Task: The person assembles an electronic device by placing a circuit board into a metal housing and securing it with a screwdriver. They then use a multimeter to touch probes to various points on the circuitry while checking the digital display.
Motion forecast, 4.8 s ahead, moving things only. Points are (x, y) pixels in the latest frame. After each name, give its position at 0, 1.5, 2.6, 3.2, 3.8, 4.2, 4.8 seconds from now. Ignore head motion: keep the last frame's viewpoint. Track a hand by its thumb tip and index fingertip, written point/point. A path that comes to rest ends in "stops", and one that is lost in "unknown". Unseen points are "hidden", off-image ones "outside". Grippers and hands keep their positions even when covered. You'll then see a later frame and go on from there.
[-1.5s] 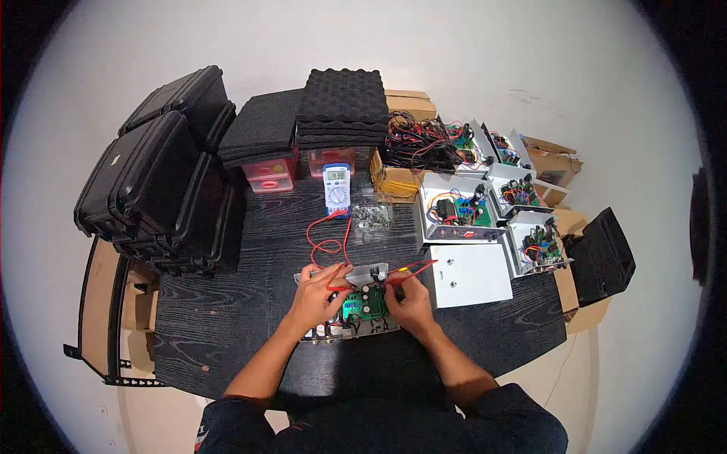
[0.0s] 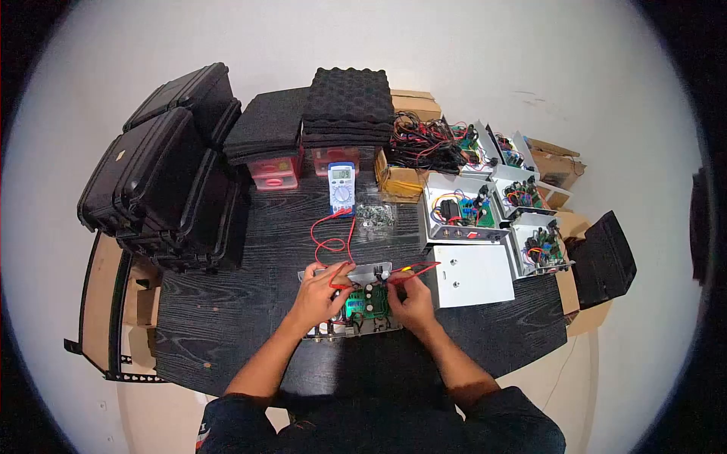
red multimeter test probe: (342, 286) (341, 286) (341, 287) (340, 287) (340, 287) (341, 286) (326, 245)
left hand: (349, 291)/(347, 286) (347, 291)/(346, 287) (346, 292)/(345, 287) (347, 292)/(345, 287) (347, 291)/(346, 288) (347, 292)/(346, 288) (327, 250)/(331, 248)

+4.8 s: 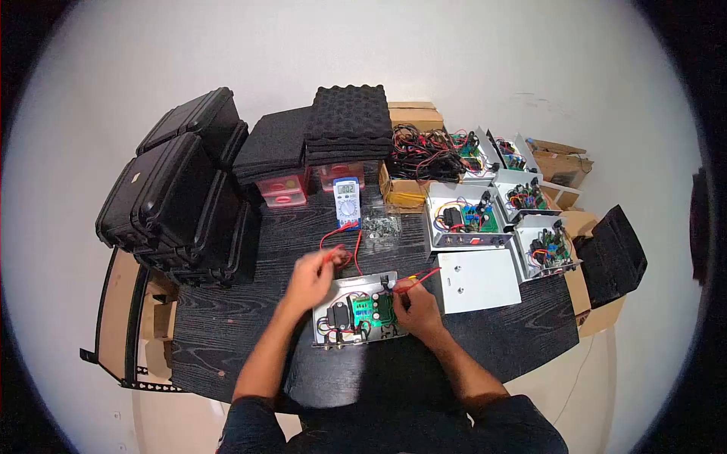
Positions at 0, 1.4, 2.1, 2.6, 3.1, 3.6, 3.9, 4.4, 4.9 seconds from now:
red multimeter test probe: (332, 257) (346, 205) (346, 205) (336, 212) (333, 282) (334, 298) stops
red multimeter test probe: (406, 288) (405, 289) (404, 290) (405, 289) (407, 286) (372, 290) stops
left hand: (332, 261)/(336, 260) (351, 217)/(341, 207) (348, 218)/(342, 204) (341, 214)/(334, 216) (340, 282)/(346, 282) (344, 302)/(344, 300) stops
right hand: (395, 296)/(398, 288) (395, 297)/(396, 289) (395, 296)/(396, 289) (395, 297)/(396, 290) (395, 294)/(396, 286) (366, 301)/(365, 293) stops

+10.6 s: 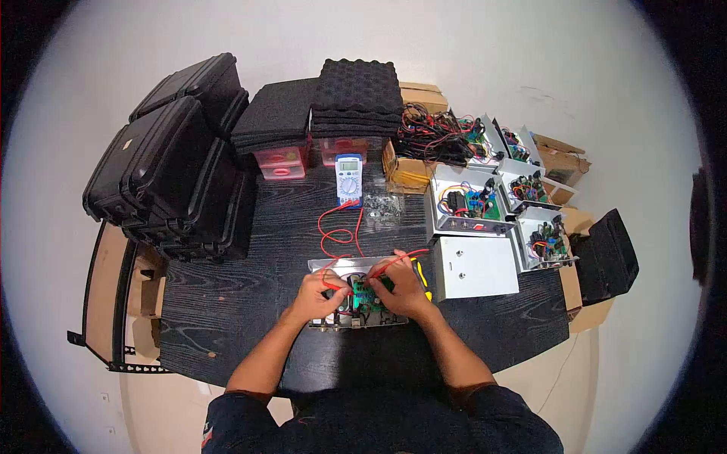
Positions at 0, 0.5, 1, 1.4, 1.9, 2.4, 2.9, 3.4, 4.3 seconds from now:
red multimeter test probe: (378, 271) (378, 273) (381, 271) (384, 270) (392, 277) (388, 278) (383, 273) (383, 272) (388, 279)
right hand: (372, 282)/(370, 278) (373, 285)/(371, 279) (375, 283)/(374, 276) (378, 281)/(377, 275) (387, 286)/(388, 277) (381, 287)/(379, 280) (374, 285)/(373, 279) (375, 283)/(375, 277) (380, 289)/(379, 283)

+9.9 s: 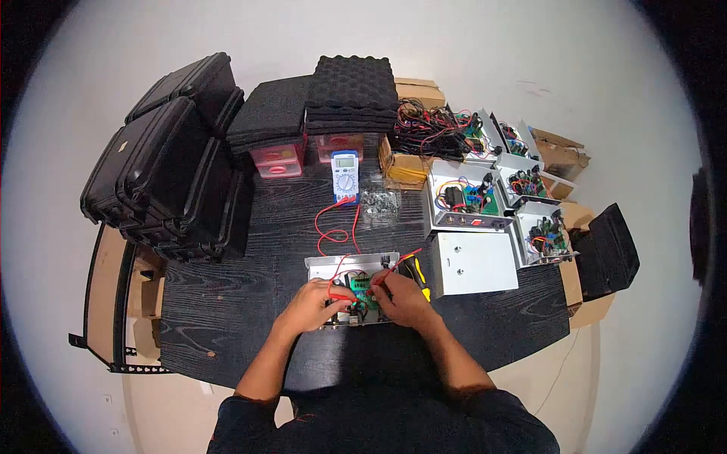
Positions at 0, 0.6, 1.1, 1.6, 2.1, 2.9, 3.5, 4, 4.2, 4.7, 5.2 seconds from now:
red multimeter test probe: (340, 296) (339, 297) (339, 298) (339, 299) (341, 299) (344, 297) (343, 298) (348, 295) stops

